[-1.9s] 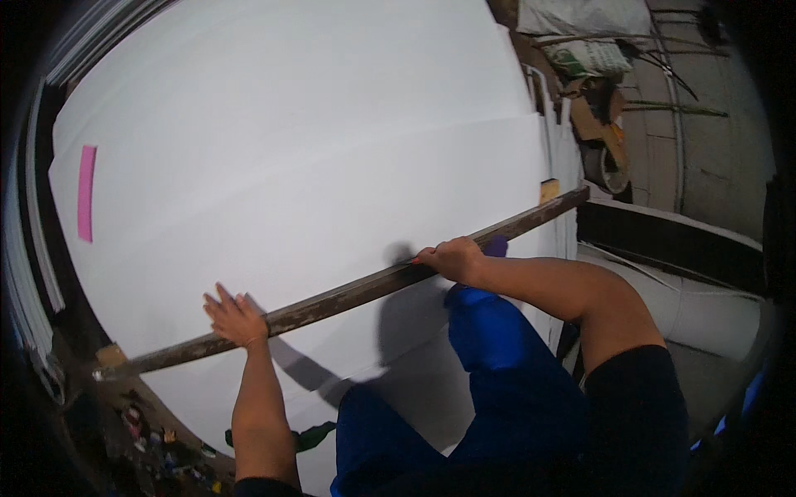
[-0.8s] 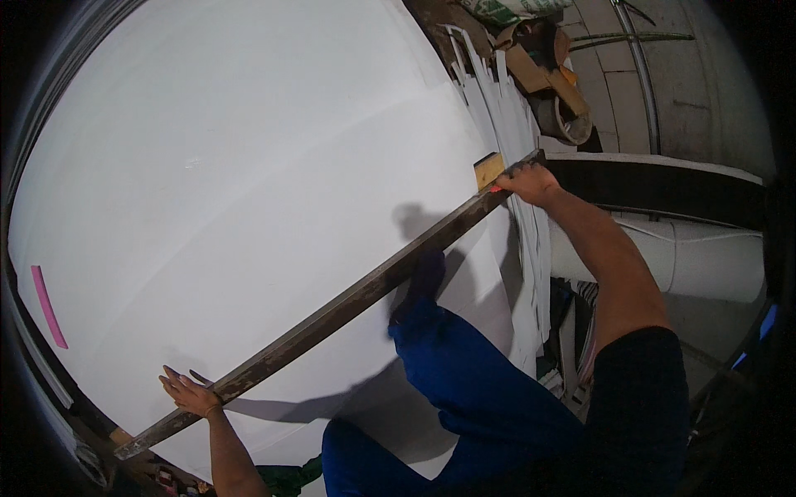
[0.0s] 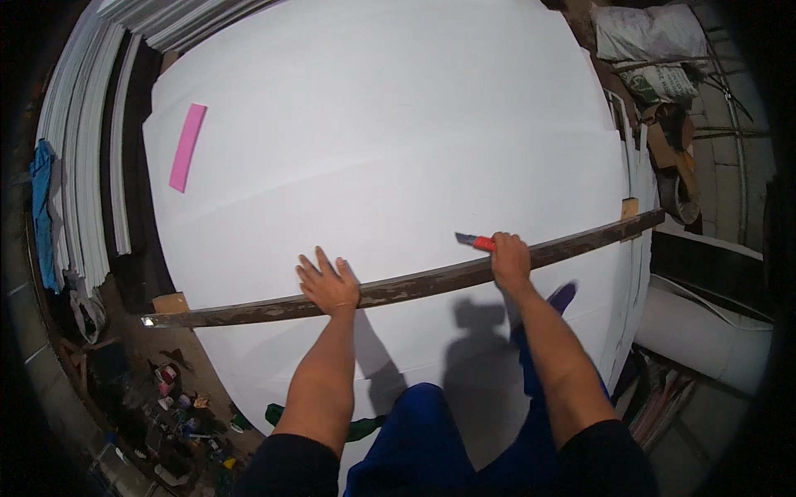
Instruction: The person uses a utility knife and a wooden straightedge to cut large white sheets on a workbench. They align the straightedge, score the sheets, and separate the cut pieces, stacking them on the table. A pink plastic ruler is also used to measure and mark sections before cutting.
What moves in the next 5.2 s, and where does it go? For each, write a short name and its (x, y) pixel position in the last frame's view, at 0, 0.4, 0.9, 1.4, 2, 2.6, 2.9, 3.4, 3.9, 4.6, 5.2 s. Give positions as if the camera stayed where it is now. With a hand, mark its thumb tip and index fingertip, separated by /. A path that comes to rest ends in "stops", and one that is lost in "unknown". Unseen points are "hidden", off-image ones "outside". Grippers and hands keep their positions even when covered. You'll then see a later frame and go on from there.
long dark straightedge: (417, 286) (395, 291) (388, 288) (373, 280) (399, 366) (391, 297) stops
red utility knife: (481, 242) (428, 258) (424, 252) (428, 275) (447, 359) (407, 325) (340, 297) (257, 305) (196, 326) (196, 324) (209, 329)
white foam sheet strip: (423, 338) (423, 338) (423, 338) (423, 338) (423, 338) (423, 338) (423, 338) (423, 338) (355, 296) (355, 299) (361, 301)
left hand: (339, 260)/(316, 249) (345, 261)/(318, 250) (351, 252)/(319, 242) (328, 297)/(317, 272) (355, 379)/(356, 362) (349, 356)/(338, 341) (293, 324)/(284, 312) (195, 293)/(200, 294) (192, 323)/(200, 319) (190, 328)/(201, 324) (194, 333)/(206, 327)
right hand: (494, 247)/(496, 242) (440, 262)/(445, 258) (437, 260)/(439, 248) (440, 280)/(434, 255) (457, 357)/(457, 346) (416, 334)/(418, 325) (347, 305)/(351, 297) (268, 314)/(267, 302) (211, 328)/(199, 320) (216, 326)/(198, 317) (231, 329)/(209, 324)

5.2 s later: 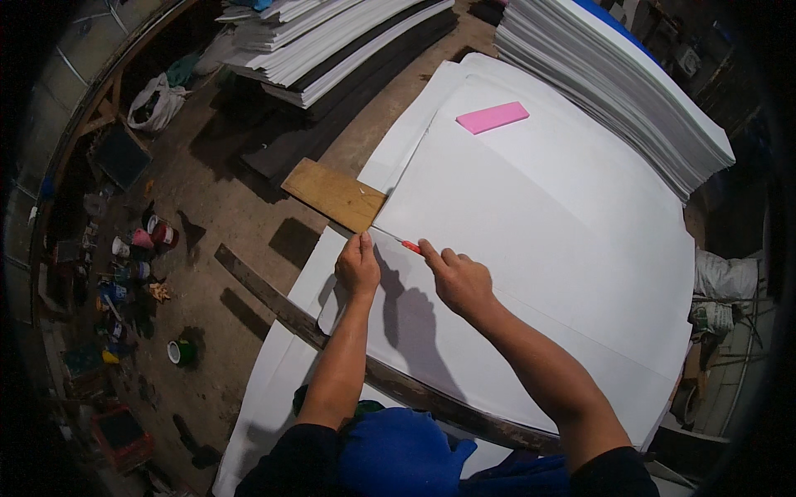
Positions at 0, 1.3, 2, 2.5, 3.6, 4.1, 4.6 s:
red utility knife: (410, 246) (484, 271) (463, 275) (548, 316) (541, 320) (591, 347) (591, 352)
white foam sheet strip: (470, 354) (496, 358) (496, 359) (512, 359) (506, 371) (539, 381) (529, 390)
left hand: (363, 232)/(367, 242) (443, 282)/(413, 263) (437, 290)/(415, 267) (406, 272)/(388, 243) (495, 338)/(489, 302) (483, 333)/(466, 297) (555, 367)/(538, 342)
right hand: (441, 269)/(425, 242) (504, 296)/(495, 270) (486, 293)/(477, 277) (568, 334)/(557, 317) (559, 335)/(545, 322) (603, 364)/(598, 349) (601, 366)/(599, 352)

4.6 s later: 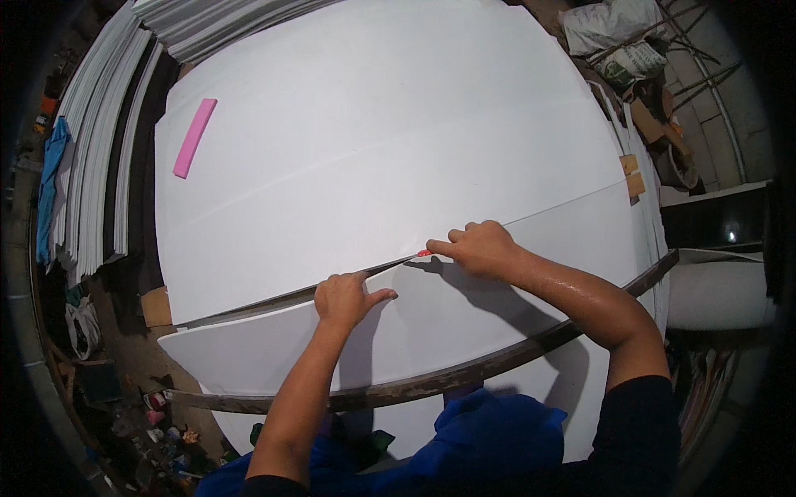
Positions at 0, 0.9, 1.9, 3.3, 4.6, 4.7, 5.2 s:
red utility knife: (424, 253) (493, 217) (437, 236) (528, 214) (575, 198) stops
white foam sheet strip: (423, 317) (434, 307) (422, 310) (469, 300) (475, 284) (484, 282) (486, 284)
left hand: (395, 299)/(361, 285) (364, 298)/(330, 271) (413, 281)/(378, 264) (485, 266)/(450, 255) (513, 244)/(474, 231) (528, 244)/(490, 229) (532, 249)/(498, 228)
right hand: (456, 258)/(440, 244) (514, 217)/(511, 212) (455, 239)/(459, 231) (550, 219)/(542, 211) (596, 208)/(587, 197) (594, 210)/(586, 200) (585, 196)/(584, 196)

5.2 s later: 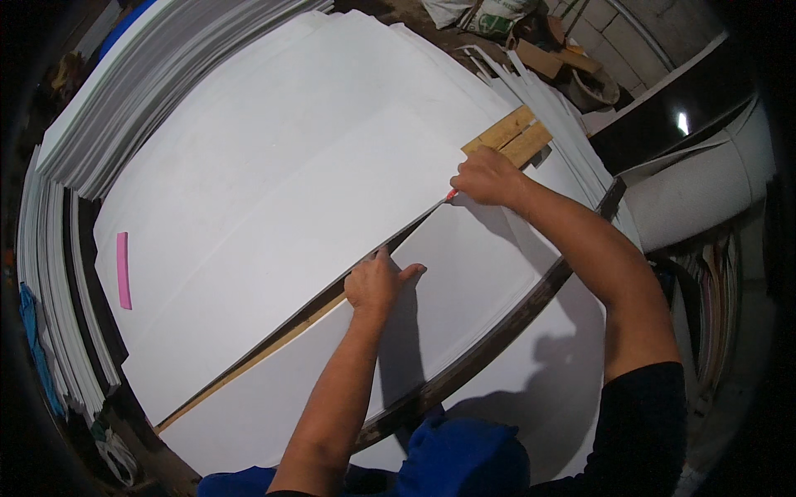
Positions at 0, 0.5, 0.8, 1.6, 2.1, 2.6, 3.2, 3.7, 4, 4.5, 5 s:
red utility knife: (451, 194) (531, 148) (483, 177) (348, 384) (348, 384) (348, 384) (348, 384) (348, 384) (348, 384) hidden hidden
long white foam sheet: (301, 224) (301, 224) (301, 224) (237, 292) (220, 288) (216, 274) (226, 494) hidden hidden hidden hidden
white foam sheet strip: (388, 323) (388, 325) (364, 325) (364, 325) (364, 325) (364, 325) (364, 325) (364, 325) (364, 325) (364, 325) hidden
left hand: (424, 271)/(382, 263) (413, 275)/(371, 252) (396, 283)/(371, 261) (242, 359)/(221, 352) (202, 371)/(187, 355) (185, 363)/(187, 342) outside/(209, 496) unknown
right hand: (467, 187)/(468, 185) (537, 145)/(538, 141) (495, 185)/(497, 169) (301, 323)/(281, 296) (294, 266)/(277, 256) (332, 229)/(306, 226) (474, 408)/(425, 397) unknown

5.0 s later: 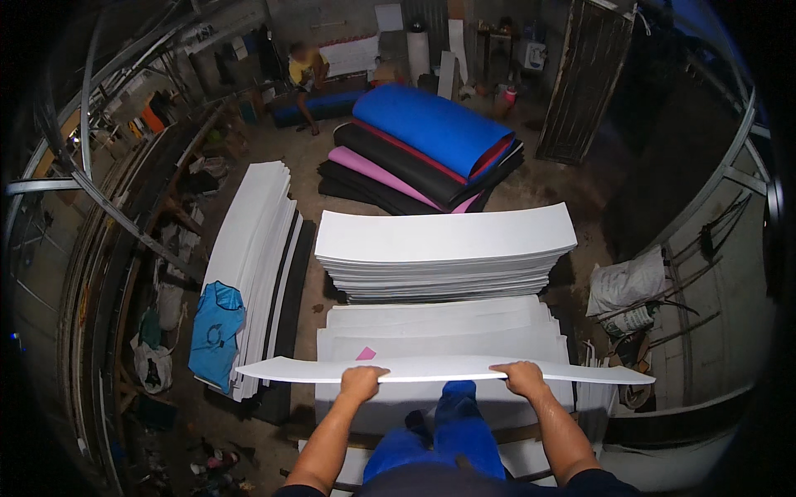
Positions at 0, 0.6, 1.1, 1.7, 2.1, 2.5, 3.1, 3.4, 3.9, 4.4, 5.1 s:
long white foam sheet: (442, 368) (444, 266) (433, 231) stops
left hand: (374, 379)/(388, 371) (376, 259)/(390, 241) (386, 250)/(395, 234) (395, 259)/(402, 244) stops
right hand: (509, 378)/(492, 368) (512, 240)/(495, 231) (477, 240)/(464, 228) (477, 251)/(466, 240) (477, 253)/(466, 241) (475, 254)/(465, 241) stops

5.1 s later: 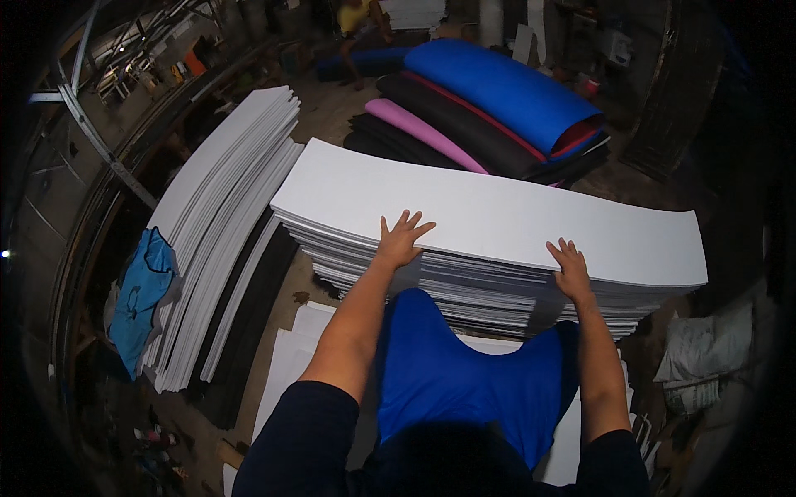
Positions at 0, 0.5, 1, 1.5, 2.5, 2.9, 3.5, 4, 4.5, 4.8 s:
long white foam sheet: (488, 216) (489, 217) (508, 222) (508, 222) (508, 222) (508, 222) hidden hidden hidden hidden
left hand: (419, 252)/(433, 223) (417, 254)/(431, 225) (423, 262)/(421, 228) (426, 261)/(424, 228) (586, 314)/(589, 284) (586, 471)/(607, 456) outside outside stops
right hand: (555, 275)/(548, 242) (554, 274)/(548, 242) (537, 275)/(542, 245) (538, 275)/(545, 245) (574, 303)/(594, 285) (590, 459)/(611, 462) outside outside outside outside

